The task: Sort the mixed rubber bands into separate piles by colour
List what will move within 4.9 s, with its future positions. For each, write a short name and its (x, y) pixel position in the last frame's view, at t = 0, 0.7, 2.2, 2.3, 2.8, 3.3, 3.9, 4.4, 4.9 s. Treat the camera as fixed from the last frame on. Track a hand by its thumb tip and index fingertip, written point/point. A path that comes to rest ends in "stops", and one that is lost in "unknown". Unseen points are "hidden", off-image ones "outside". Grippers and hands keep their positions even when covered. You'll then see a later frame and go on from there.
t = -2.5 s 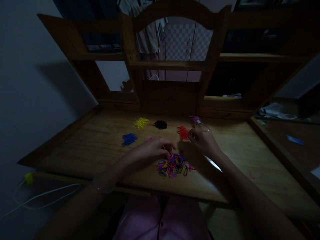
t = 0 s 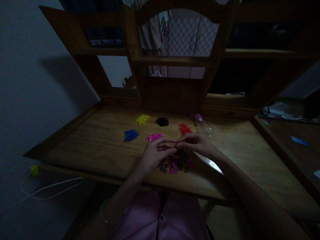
black rubber band: (175, 147) (164, 118) hidden hidden hidden hidden hidden hidden hidden
pink rubber band: hidden hidden (173, 152) (172, 151) (154, 136) hidden hidden hidden hidden
left hand: (177, 151)/(174, 143) (162, 122)/(166, 120) (174, 153)/(178, 152) (174, 152)/(178, 151) (154, 135)/(158, 135) (153, 128)/(156, 128) (166, 141)/(169, 140) (166, 143)/(169, 142) (168, 148)/(170, 148)
right hand: (181, 145)/(177, 144) (189, 131)/(190, 138) (185, 135)/(186, 136) (185, 135)/(186, 136) (185, 136)/(185, 137) (185, 135)/(185, 137) (191, 150)/(188, 146) (190, 151)/(186, 149) (188, 152)/(184, 149)

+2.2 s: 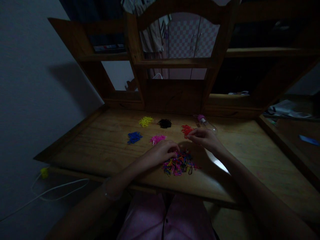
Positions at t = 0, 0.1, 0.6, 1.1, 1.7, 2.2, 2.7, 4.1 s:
pink rubber band: (177, 153) (176, 153) (157, 138) hidden hidden hidden hidden hidden
left hand: (177, 155)/(181, 153) (177, 153)/(181, 152) (157, 137)/(161, 137) (156, 130)/(159, 130) (169, 142)/(172, 142) (169, 144)/(172, 144) (171, 150)/(173, 150) (170, 170)/(178, 168)
right hand: (189, 137)/(189, 137) (188, 137)/(189, 137) (188, 137)/(188, 138) (189, 136)/(188, 138) (194, 151)/(191, 147) (193, 153)/(189, 151) (192, 153)/(187, 151) (184, 164)/(181, 163)

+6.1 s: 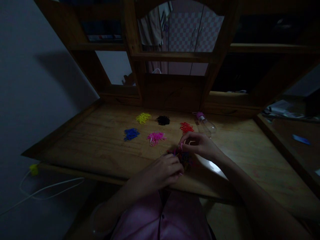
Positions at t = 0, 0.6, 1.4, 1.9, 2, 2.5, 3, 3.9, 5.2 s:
pink rubber band: (181, 147) (183, 139) (158, 135) hidden hidden hidden hidden hidden hidden
pink rubber band: hidden hidden hidden hidden hidden (165, 159) (160, 158) (152, 141) hidden
left hand: (181, 177)/(183, 178) (150, 138)/(152, 134) (144, 153)/(146, 152) (161, 163)/(163, 157) (164, 163)/(167, 156) (163, 159)/(164, 161) (161, 159)/(157, 160) (153, 143)/(155, 140) (175, 154)/(176, 154)
right hand: (181, 146)/(182, 146) (183, 138)/(183, 139) (161, 136)/(158, 138) (183, 134)/(179, 133) (185, 133)/(180, 131) (186, 133)/(181, 131) (176, 150)/(173, 148) (177, 152)/(176, 150) (179, 154)/(176, 153)

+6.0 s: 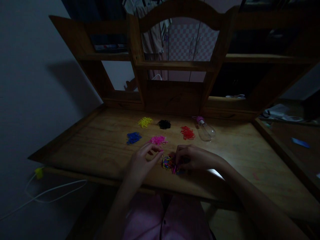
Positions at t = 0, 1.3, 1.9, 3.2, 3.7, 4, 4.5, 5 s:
pink rubber band: (162, 152) (163, 149) (168, 154) (171, 151) (164, 147) (155, 139) hidden hidden
red rubber band: hidden hidden (176, 162) (175, 153) (175, 151) (176, 149) (177, 148) (177, 145)
left hand: (161, 152)/(161, 152) (164, 151)/(162, 149) (170, 155)/(169, 153) (173, 154)/(172, 150) (165, 148)/(164, 145) (156, 139)/(158, 137) (150, 137)/(152, 135) (153, 144)/(156, 140)
right hand: (181, 168)/(178, 167) (182, 168)/(178, 165) (180, 160)/(179, 159) (177, 156)/(174, 150) (178, 153)/(175, 148) (178, 152)/(177, 147) (179, 151)/(177, 146) (180, 147)/(179, 142)

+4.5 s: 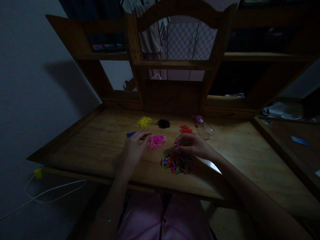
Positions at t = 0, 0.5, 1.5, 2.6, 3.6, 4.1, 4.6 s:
red rubber band: (175, 147) (176, 144) (186, 129) hidden hidden hidden hidden
blue rubber band: hidden hidden (193, 127) (133, 147) (130, 144) (128, 143) (126, 137)
left hand: (149, 136)/(151, 135) (151, 143)/(154, 139) (188, 130)/(190, 128) (135, 146)/(131, 146) (129, 150)/(130, 146) (127, 144)/(130, 140) (125, 137)/(128, 135)
right hand: (177, 150)/(176, 145) (179, 146)/(178, 142) (196, 124)/(196, 124) (182, 135)/(178, 138) stops

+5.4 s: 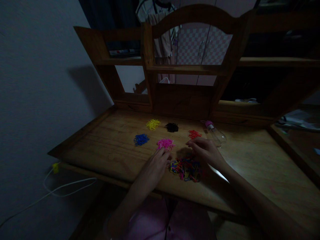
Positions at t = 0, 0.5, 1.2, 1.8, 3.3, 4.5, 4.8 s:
blue rubber band: hidden hidden hidden (173, 166) (175, 161) (142, 137) hidden
left hand: (168, 161)/(173, 161) (161, 155)/(165, 155) (152, 139)/(157, 138) (172, 168)/(176, 165) (174, 164)/(174, 161) (142, 136)/(143, 135) (163, 150)/(166, 147)
right hand: (191, 143)/(187, 146) (192, 143)/(188, 145) (191, 142)/(189, 145) (183, 162)/(178, 159) (181, 161)/(177, 159) (189, 148)/(185, 148) (192, 144)/(188, 144)

